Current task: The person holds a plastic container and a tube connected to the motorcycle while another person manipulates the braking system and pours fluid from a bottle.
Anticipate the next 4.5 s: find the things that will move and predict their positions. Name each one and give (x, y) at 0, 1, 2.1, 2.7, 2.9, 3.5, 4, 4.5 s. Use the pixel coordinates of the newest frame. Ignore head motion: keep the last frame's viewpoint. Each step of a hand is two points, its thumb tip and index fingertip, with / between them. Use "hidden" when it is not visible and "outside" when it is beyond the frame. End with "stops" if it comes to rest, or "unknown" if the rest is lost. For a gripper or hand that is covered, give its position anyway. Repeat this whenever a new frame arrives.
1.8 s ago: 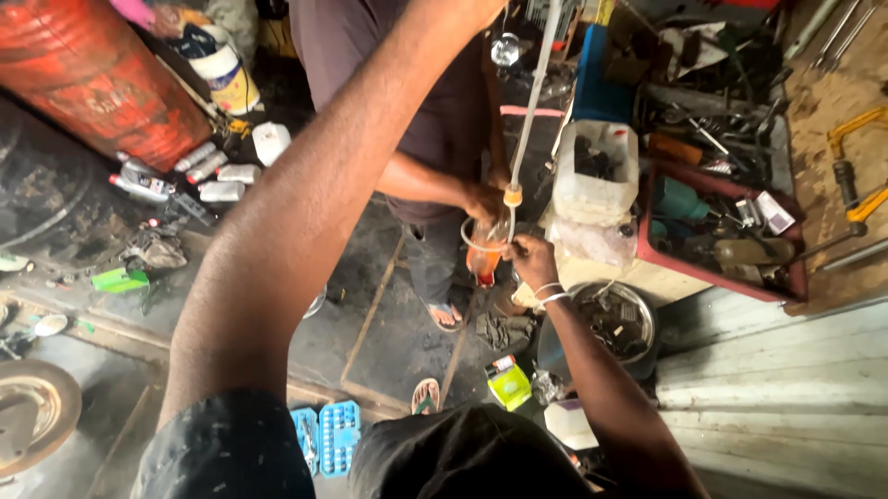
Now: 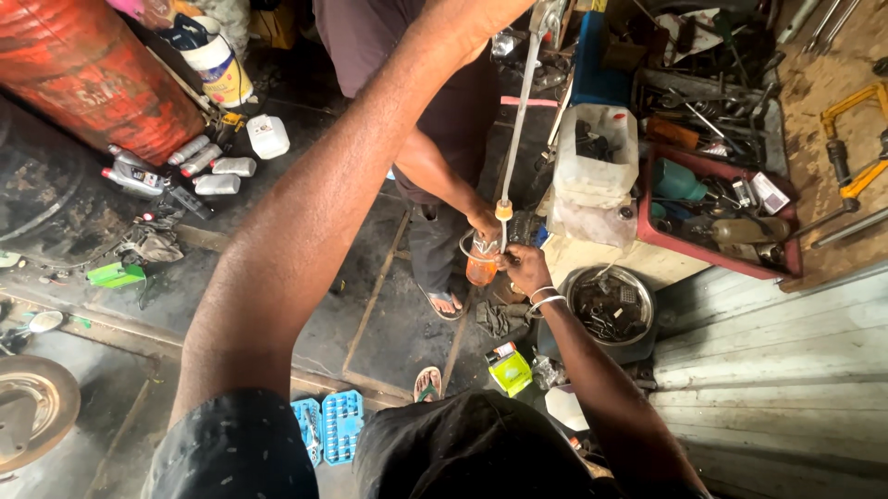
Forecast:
left hand: outside outside outside outside/(517, 1) outside/(518, 3) outside/(519, 5) outside/(514, 6) outside/(510, 10)

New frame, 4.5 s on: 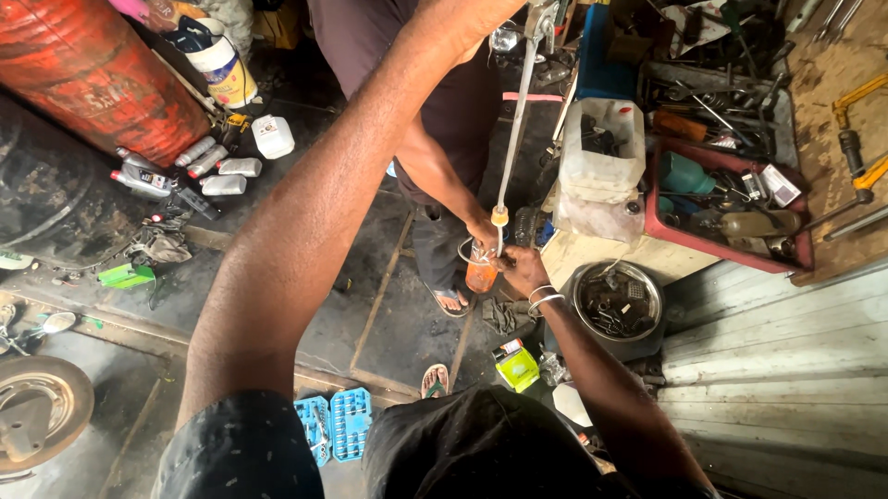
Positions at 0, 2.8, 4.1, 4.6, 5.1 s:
yellowish translucent plastic container: hidden hidden (558, 32) (545, 32) (533, 32)
thin white tube: (473, 262) (469, 270) (461, 269) stops
left hand: outside/(509, 8) (556, 9)/(536, 24) (613, 77)/(565, 22) unknown
right hand: (493, 262)/(494, 255) (488, 269)/(496, 263) (485, 270)/(491, 264) (481, 275)/(492, 267) (489, 271)/(496, 270)

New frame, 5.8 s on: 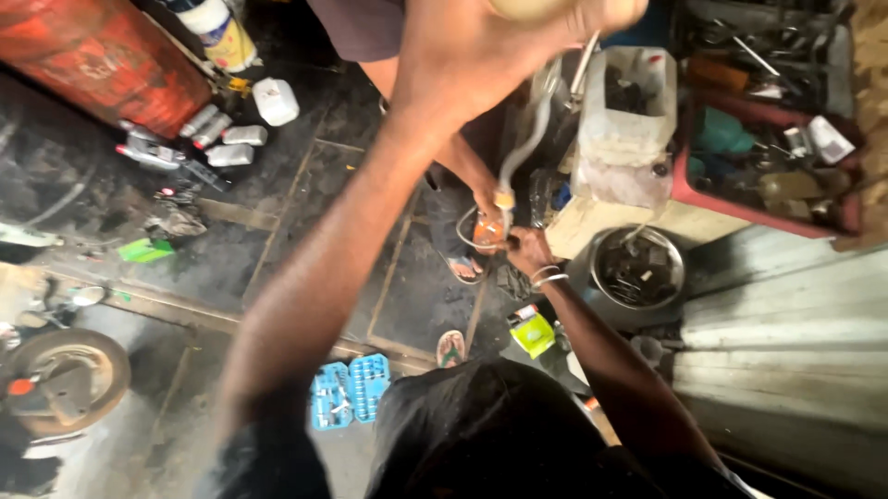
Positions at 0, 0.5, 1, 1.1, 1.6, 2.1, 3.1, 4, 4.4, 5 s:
yellowish translucent plastic container: hidden hidden hidden (388, 28) (199, 23) (174, 169) (339, 283) (306, 287) (263, 288) (163, 283)
clear hose with orange inline filter: (505, 180) (487, 176) (479, 186) (498, 190) (469, 179) (420, 235) (454, 256) (448, 261) (444, 273) (417, 235)
thin white tube: (470, 244) (461, 243) (456, 246) (459, 248) (458, 254) (440, 259) (442, 218) (442, 218) (442, 218) (455, 233)
right hand: (498, 242)/(505, 238) (494, 240)/(502, 237) (497, 244)/(500, 242) (497, 246)/(501, 244) (491, 258)/(497, 251) (457, 267)/(465, 242) (447, 282)/(457, 282) (501, 253)/(498, 253) (457, 298)/(460, 273) (465, 277)/(460, 271)

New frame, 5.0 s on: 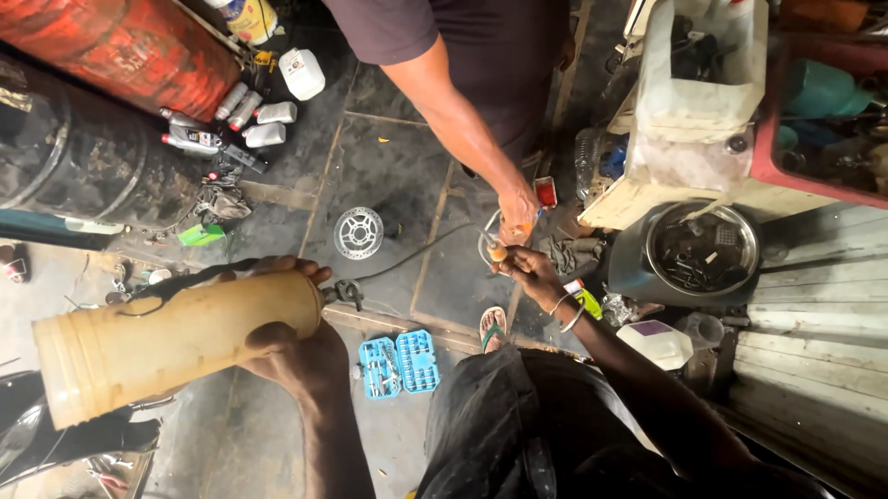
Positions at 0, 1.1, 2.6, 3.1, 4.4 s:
yellowish translucent plastic container: (178, 344) (361, 313) (464, 260) (468, 266) (460, 294)
clear hose with orange inline filter: (444, 236) (440, 240) (441, 332) hidden (448, 371)
thin white tube: (483, 243) (484, 199) stops
left hand: (262, 349)/(228, 269) (426, 318)/(377, 277) (461, 295)/(475, 269) (462, 312)/(474, 281) (456, 330)/(476, 304)
right hand: (501, 265)/(496, 258) (486, 246)/(487, 238) (504, 253)/(484, 250) (512, 274)/(489, 268) (511, 282)/(480, 281)

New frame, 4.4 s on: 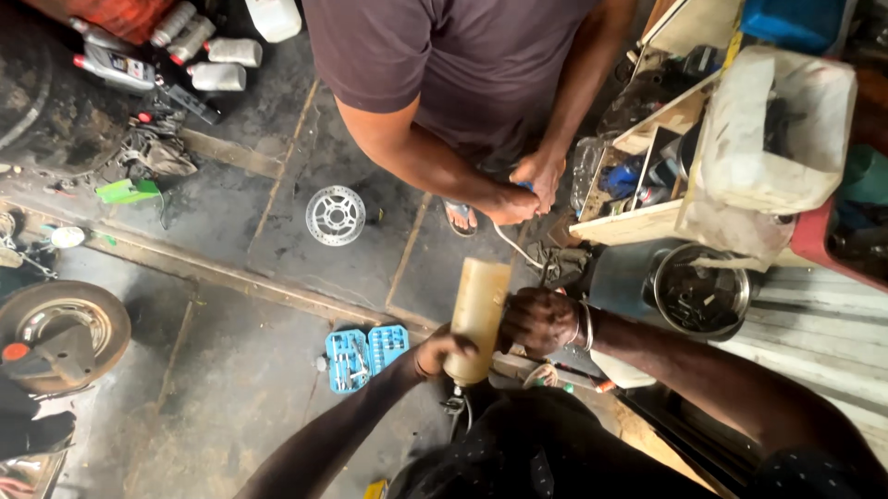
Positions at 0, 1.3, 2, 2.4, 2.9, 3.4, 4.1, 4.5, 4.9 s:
yellowish translucent plastic container: (477, 319) (460, 352) (392, 345) (452, 386) (488, 467) outside outside outside outside
clear hose with orange inline filter: (466, 410) hidden (475, 409) (541, 478) outside outside (549, 476) (537, 415) (475, 397)
left hand: (475, 363)/(493, 329) (443, 424)/(441, 367) (426, 387)/(426, 320) (483, 440)/(475, 368) outside/(504, 434) outside outside outside outside
right hand: (544, 318)/(505, 310) (567, 267)/(557, 245) (531, 280)/(531, 266) (519, 426)/(508, 380) (571, 471)/(561, 439) outside outside (560, 401)/(555, 390) (518, 392)/(500, 379)

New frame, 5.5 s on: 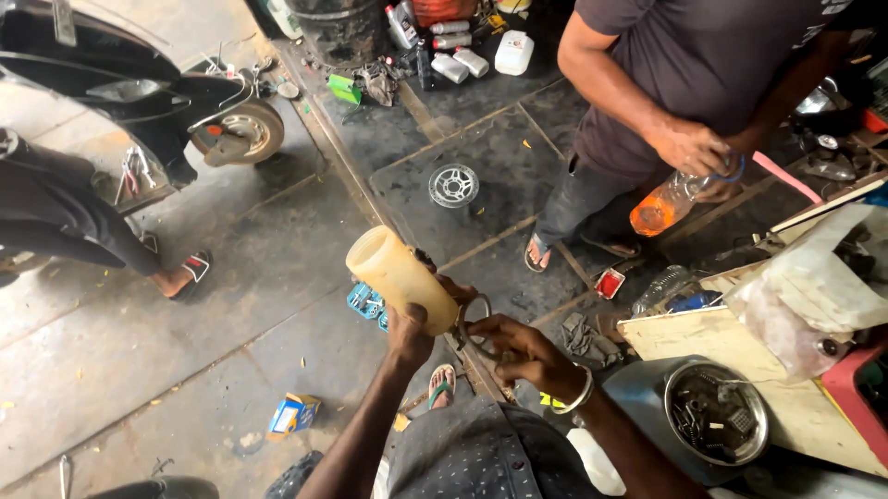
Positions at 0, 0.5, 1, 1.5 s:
yellowish translucent plastic container: (402, 279) (379, 283) (387, 291) (377, 294)
left hand: (410, 315)/(433, 272) (376, 295)/(410, 269) (438, 318)/(423, 280) (421, 303)/(426, 279)
right hand: (504, 374)/(474, 331) (466, 347)/(463, 313) (479, 316)/(468, 296) (482, 335)/(486, 303)

